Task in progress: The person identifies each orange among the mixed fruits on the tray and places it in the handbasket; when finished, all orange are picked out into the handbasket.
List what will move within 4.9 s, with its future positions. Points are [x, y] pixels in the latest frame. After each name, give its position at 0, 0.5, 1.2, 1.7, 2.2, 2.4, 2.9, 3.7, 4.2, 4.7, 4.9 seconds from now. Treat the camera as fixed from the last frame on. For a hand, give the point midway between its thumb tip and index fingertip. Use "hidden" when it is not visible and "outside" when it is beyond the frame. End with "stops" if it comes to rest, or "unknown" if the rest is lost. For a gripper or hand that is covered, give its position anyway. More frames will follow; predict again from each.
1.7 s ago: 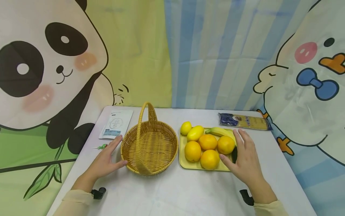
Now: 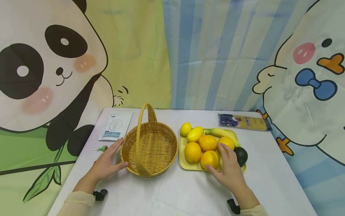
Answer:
right hand: [211, 156] [208, 158] [208, 159] [207, 160] [207, 161] [207, 160] [207, 162] [211, 161] [212, 159] [213, 157] [213, 156]

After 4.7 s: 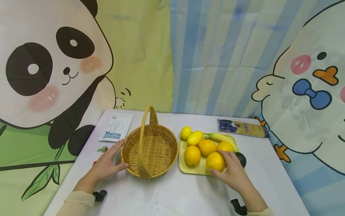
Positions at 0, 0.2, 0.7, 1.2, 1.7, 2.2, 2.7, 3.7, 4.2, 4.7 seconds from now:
orange: [215, 163] [216, 161] [215, 157] [214, 156] [212, 154] [210, 152] [208, 150] [201, 147] [196, 145] [191, 143]
right hand: [213, 160] [213, 159] [213, 155] [212, 154] [210, 152] [208, 150] [205, 149] [198, 146] [193, 144] [188, 141]

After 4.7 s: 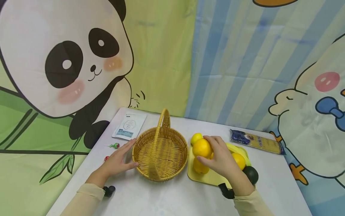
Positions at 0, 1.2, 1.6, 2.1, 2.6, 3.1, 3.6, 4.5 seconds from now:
orange: [202, 149] [189, 144] [183, 143] [176, 143] [170, 144] [164, 144] [159, 146] [153, 147]
right hand: [199, 147] [186, 143] [179, 143] [172, 143] [166, 143] [160, 144] [157, 145] [150, 147]

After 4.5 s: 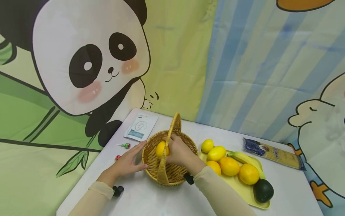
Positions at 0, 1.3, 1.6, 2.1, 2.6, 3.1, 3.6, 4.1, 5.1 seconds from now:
orange: [163, 150] [159, 150] [157, 150] [156, 151] [155, 151] [157, 152] stops
right hand: [160, 149] [156, 149] [154, 150] [152, 150] [152, 151] [152, 151] [154, 142] [166, 137] [213, 134]

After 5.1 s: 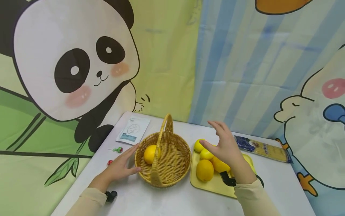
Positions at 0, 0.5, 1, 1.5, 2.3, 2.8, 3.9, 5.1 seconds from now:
right hand: [203, 132] [210, 140] [208, 150] [205, 159] [202, 167] [201, 168] [200, 171] [205, 170]

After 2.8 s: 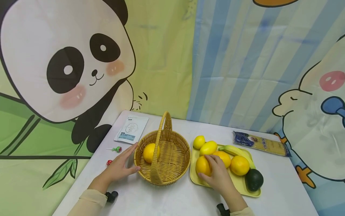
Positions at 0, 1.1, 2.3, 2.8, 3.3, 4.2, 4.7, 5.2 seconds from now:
orange: [204, 166] [203, 167] [208, 168] [209, 167] [211, 163] [209, 157] [203, 150] [196, 144]
right hand: [201, 165] [200, 168] [205, 167] [207, 165] [209, 162] [206, 156] [201, 150] [194, 143]

